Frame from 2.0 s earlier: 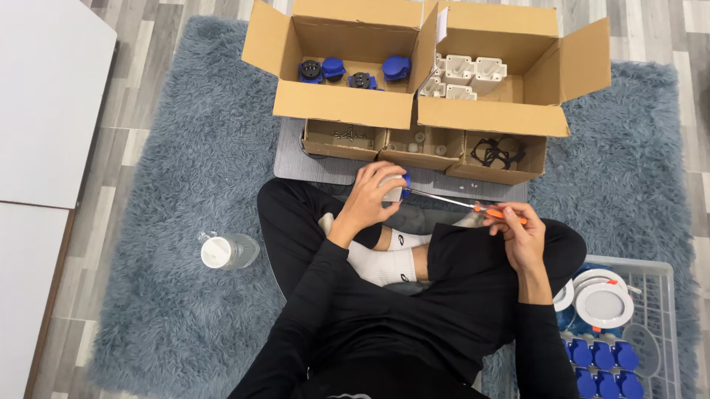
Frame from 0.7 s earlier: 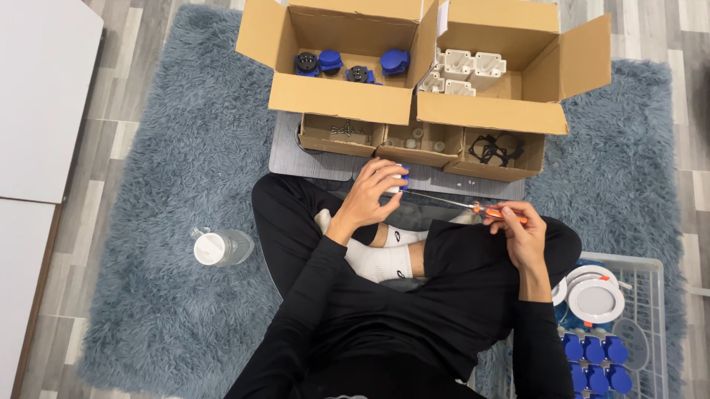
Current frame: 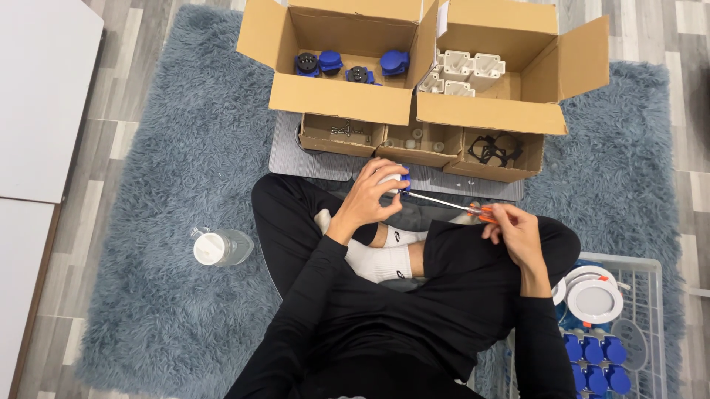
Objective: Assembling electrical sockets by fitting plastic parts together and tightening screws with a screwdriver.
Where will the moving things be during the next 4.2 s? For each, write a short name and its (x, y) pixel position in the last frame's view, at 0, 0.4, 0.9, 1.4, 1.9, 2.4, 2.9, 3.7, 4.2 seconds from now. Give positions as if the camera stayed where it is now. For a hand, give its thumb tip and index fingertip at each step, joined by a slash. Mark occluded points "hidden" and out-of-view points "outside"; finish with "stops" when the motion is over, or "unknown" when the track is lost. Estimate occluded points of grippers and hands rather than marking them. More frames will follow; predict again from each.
orange-handled screwdriver: (468, 208) (465, 207) (466, 206) (472, 208) (474, 205) (439, 224) (429, 225) (423, 211) (404, 212)
blue socket with flip lid and black core: (405, 182) (404, 181) (404, 181) (404, 180) (403, 170) (404, 173) (404, 173) (407, 165) (406, 166)
white plastic socket housing: (392, 183) (391, 184) (391, 183) (392, 182) (389, 171) (386, 172) (386, 172) (391, 163) (396, 166)
left hand: (400, 194)/(407, 185) (397, 193)/(403, 186) (398, 194)/(403, 186) (403, 190)/(405, 184) (403, 182)/(407, 181) (347, 139)/(342, 141) (395, 190)/(391, 191) (406, 190)/(422, 168) (398, 183)/(410, 175)
right hand: (497, 206)/(485, 207) (480, 217)/(487, 202) (484, 214)/(489, 201) (491, 214)/(491, 205) (494, 210)/(494, 201) (455, 227)/(455, 216) (434, 230)/(434, 219) (422, 218)/(425, 210) (406, 233)/(406, 232)

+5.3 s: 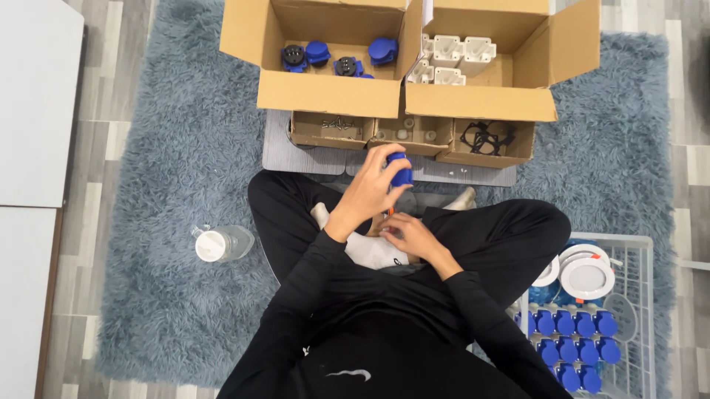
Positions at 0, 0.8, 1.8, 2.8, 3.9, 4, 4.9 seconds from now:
blue socket with flip lid and black core: (399, 170) (403, 220) (395, 222) (355, 197) (274, 192) (249, 191) (353, 203)
left hand: (409, 185)/(410, 165) (415, 241)/(414, 207) (404, 242)/(405, 207) (369, 209)/(354, 183) (286, 201)/(271, 176) (261, 201)/(245, 178) (362, 212)/(359, 188)
right hand: (383, 234)/(381, 229) (411, 221)/(399, 200) (408, 207)/(406, 204) (516, 149)/(509, 148) (597, 222)/(606, 215) (614, 233)/(624, 226) (377, 221)/(389, 207)

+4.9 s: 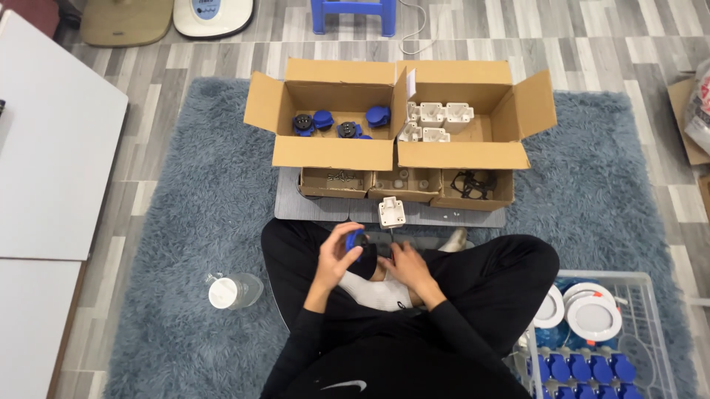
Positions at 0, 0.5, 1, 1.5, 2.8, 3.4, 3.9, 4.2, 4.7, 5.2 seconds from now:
orange-handled screwdriver: (393, 246) (402, 257) (448, 243) (437, 246) (431, 247) (422, 256) (419, 256) (416, 255) (415, 258) (415, 264)
blue socket with flip lid and black core: (356, 241) (353, 233) (362, 217) (368, 222) (365, 221) stops
left hand: (364, 249)/(361, 227) (336, 223)/(352, 214) (361, 207)/(369, 204) (380, 213)/(380, 208) (380, 211)/(376, 217) stops
right hand: (381, 260)/(392, 247) (410, 266)/(409, 255) (460, 260)/(459, 244) (448, 261)/(448, 247) (443, 265)/(443, 252) (436, 274)/(430, 263) (430, 276)/(426, 262) (426, 275)/(423, 261) (428, 279)/(425, 264) (434, 276)/(418, 272)

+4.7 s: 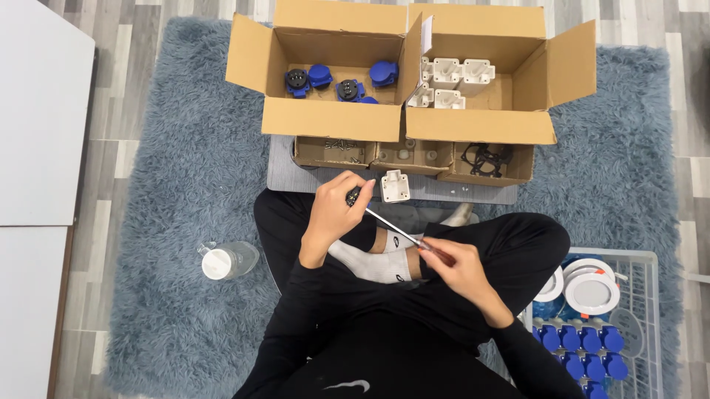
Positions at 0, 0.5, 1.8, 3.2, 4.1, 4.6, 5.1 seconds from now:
orange-handled screwdriver: (412, 239) (411, 245) (407, 244) (401, 249) (387, 256) (388, 255) (397, 231)
blue socket with flip lid and black core: (354, 196) (354, 197) (348, 193) (337, 185) hidden hidden (357, 336)
left hand: (372, 182)/(367, 196) (375, 184)/(368, 195) (367, 179)/(361, 191) (353, 171)/(355, 165) (383, 378)/(372, 383) (364, 389)/(378, 384) (347, 377)/(379, 354)
right hand: (423, 255)/(421, 240) (429, 251)/(413, 245) (423, 258)/(414, 247) (422, 259)/(407, 258) (406, 267)/(392, 266) (398, 269)/(396, 258) (397, 252)/(398, 231)

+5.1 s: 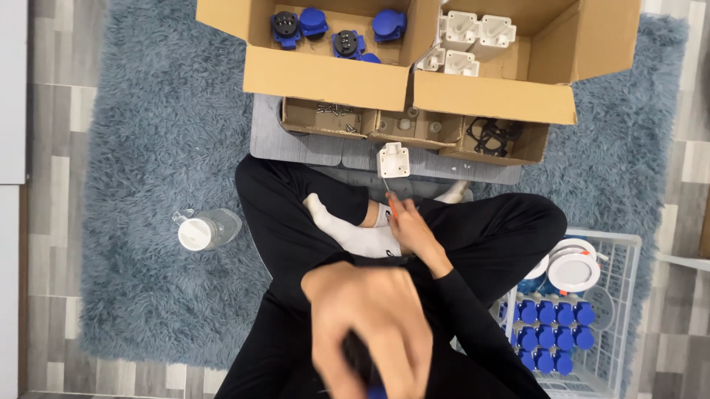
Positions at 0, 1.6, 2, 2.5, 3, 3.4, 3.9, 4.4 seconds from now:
blue socket with flip lid and black core: (364, 366) (374, 177) (378, 179) (390, 192) (391, 194) (395, 180) (399, 177) (399, 173)
left hand: outside/(390, 394) (346, 144)/(397, 146) (358, 151)/(391, 144) (374, 159)/(401, 172) (380, 162)/(403, 184) (393, 179)/(406, 155) (409, 196)/(416, 156) (400, 176)/(408, 150)

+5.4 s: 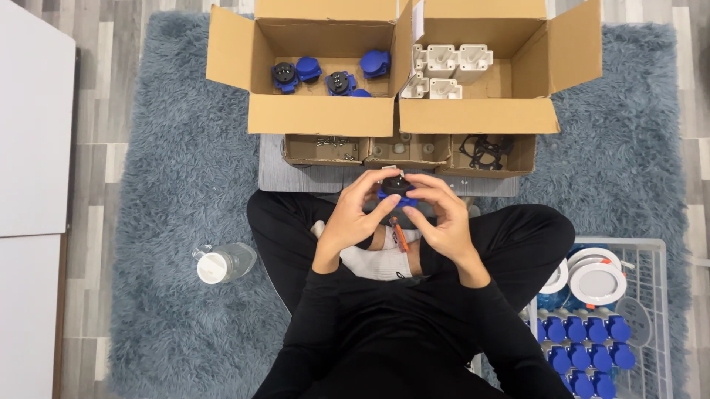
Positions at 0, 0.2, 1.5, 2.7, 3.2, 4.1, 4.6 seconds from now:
blue socket with flip lid and black core: (397, 191) (400, 193) hidden hidden hidden (348, 74) (348, 74)
white plastic socket housing: (389, 170) (389, 170) (389, 170) (403, 184) (403, 185) (391, 197) (391, 198)
left hand: (398, 199)/(400, 171) (403, 206)/(401, 177) (367, 148)/(358, 134) (407, 200)/(395, 162) (407, 200)/(397, 169) (408, 205)/(397, 176) (411, 205)/(397, 176)
right hand: (404, 207)/(406, 191) (412, 206)/(413, 180) (468, 368)/(507, 364) (456, 194)/(451, 188) (401, 186)/(398, 178) (397, 187)/(390, 187) (398, 189)/(391, 188)

